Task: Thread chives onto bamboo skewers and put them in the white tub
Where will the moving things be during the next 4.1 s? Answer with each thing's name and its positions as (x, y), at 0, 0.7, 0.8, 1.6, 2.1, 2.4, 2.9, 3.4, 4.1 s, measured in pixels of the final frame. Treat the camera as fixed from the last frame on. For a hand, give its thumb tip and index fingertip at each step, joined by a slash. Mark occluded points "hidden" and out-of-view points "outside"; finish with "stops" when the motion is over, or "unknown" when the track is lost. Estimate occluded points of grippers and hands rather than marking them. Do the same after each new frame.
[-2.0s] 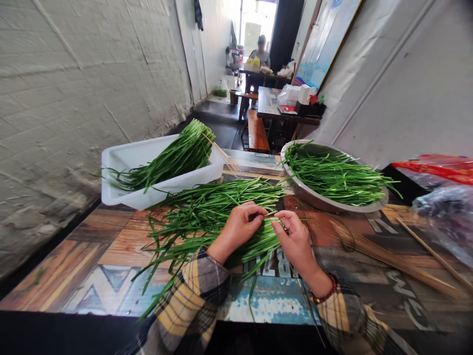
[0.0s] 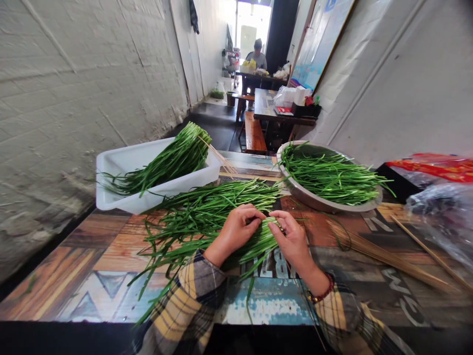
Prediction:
bamboo skewer threaded with chives: (259, 243) (258, 245) (258, 245) (260, 238) (253, 231) (253, 232) (252, 235) (250, 232) (257, 244)
left hand: (260, 219)/(267, 222) (258, 221)/(265, 225) (258, 222)/(265, 225) (266, 216)/(261, 228) (260, 208)/(252, 220) (262, 210)/(251, 223) (262, 213)/(252, 225) (261, 211)/(251, 223) (266, 221)/(265, 217)
right hand: (271, 224)/(270, 216) (270, 226)/(269, 218) (270, 226)/(269, 219) (282, 217)/(270, 214) (270, 230)/(269, 243) (270, 230)/(270, 244) (270, 230)/(268, 244) (271, 230)/(269, 246) (267, 215)/(264, 222)

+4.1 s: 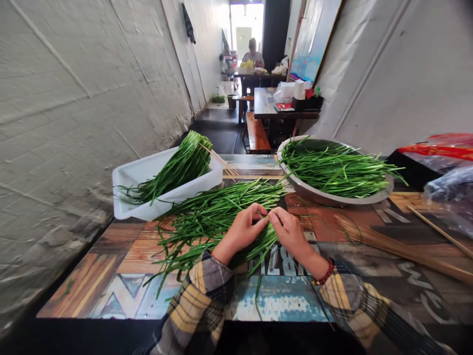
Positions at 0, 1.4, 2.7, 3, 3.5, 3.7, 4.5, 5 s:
left hand: (269, 221)/(268, 217) (250, 213)/(252, 215) (264, 218)/(269, 221) stops

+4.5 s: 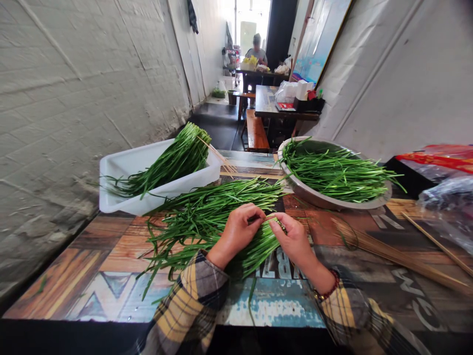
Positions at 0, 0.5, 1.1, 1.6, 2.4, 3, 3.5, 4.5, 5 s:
bamboo skewer threaded with chives: (259, 246) (259, 245) (259, 246) (261, 247) (259, 233) (316, 288) (318, 302) (430, 255) (378, 300)
left hand: (263, 219)/(265, 223) (263, 220)/(266, 225) (264, 221)/(268, 223) (271, 222)/(266, 230) (275, 186)/(264, 190) unknown
right hand: (272, 222)/(267, 220) (272, 222)/(268, 216) (272, 221)/(269, 219) (274, 217)/(269, 220) (306, 214)/(291, 213) (426, 186)/(363, 188) (431, 199)/(369, 205) unknown

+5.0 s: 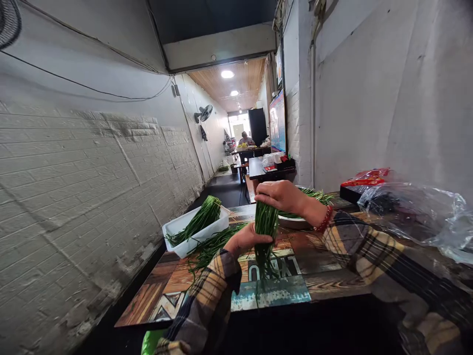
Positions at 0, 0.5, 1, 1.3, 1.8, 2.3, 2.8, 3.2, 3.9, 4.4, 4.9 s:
bamboo skewer threaded with chives: (265, 226) (255, 237) (227, 234) (218, 234) (201, 231) (175, 206) (170, 203) (174, 195) (200, 212) (201, 215) (201, 216)
left hand: (274, 243)/(276, 238) (261, 237)/(259, 213) (233, 239)/(233, 236) (224, 240)/(227, 235) (189, 261)/(207, 241) (170, 214)/(169, 210) (198, 206)/(168, 201) (175, 216)/(166, 203) (191, 221)/(191, 214) (192, 224)/(193, 218) (191, 226)/(193, 220)
right hand: (255, 198)/(260, 200) (245, 212)/(250, 212) (248, 206)/(245, 209) (246, 212)/(244, 218) (229, 208)/(229, 212) (200, 198)/(200, 201) (187, 202)/(188, 204) (194, 197)/(194, 197) (222, 206)/(220, 207) (224, 208)/(221, 209) (224, 210)/(221, 210)

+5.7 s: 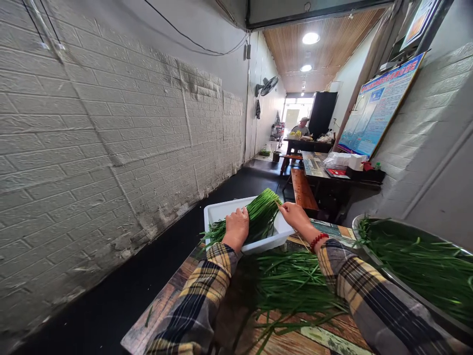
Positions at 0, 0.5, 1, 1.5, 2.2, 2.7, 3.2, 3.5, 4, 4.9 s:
bamboo skewer threaded with chives: (256, 209) (255, 208) (262, 210) (264, 212) (263, 210) (265, 211) (312, 255) outside hidden outside
left hand: (242, 218)/(244, 209) (242, 219)/(245, 211) (258, 240)/(253, 209) (259, 241)/(257, 205) (263, 231)/(255, 204) (252, 204)/(250, 195) (336, 230)/(325, 228) outside/(426, 300) unknown
right hand: (280, 208)/(279, 212) (275, 202)/(275, 210) (284, 212)/(283, 215) (286, 213)/(284, 217) (284, 207)/(285, 212) (289, 202)/(287, 208) (357, 270)/(335, 259) outside outside outside

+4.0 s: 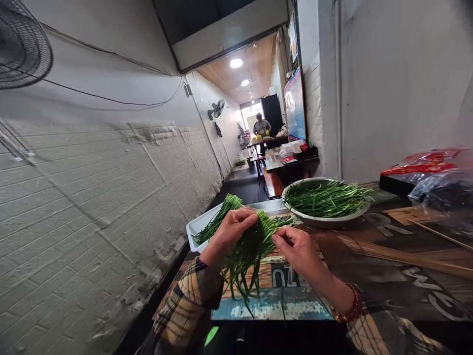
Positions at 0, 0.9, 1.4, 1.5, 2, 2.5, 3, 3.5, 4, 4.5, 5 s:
bamboo skewer threaded with chives: (251, 243) (290, 279) (288, 276) (288, 276) (286, 264) (289, 261) (293, 254) (294, 250) (292, 252) (292, 249) (292, 248)
single green chive stalk: hidden hidden hidden hidden hidden (266, 236) (276, 236) (279, 236) (277, 238) (280, 238) (280, 235)
left hand: (261, 216)/(259, 229) (301, 258)/(296, 250) (273, 237)/(274, 236) (274, 239)/(275, 238) (278, 233)/(280, 236) (279, 228)/(281, 229) (290, 232)/(290, 232) stops
right hand: (274, 235)/(273, 244) (298, 253)/(296, 260) (299, 247)/(298, 253) (299, 248)/(298, 253) (293, 235)/(292, 241) (293, 234)/(292, 238) (298, 230)/(294, 231) stops

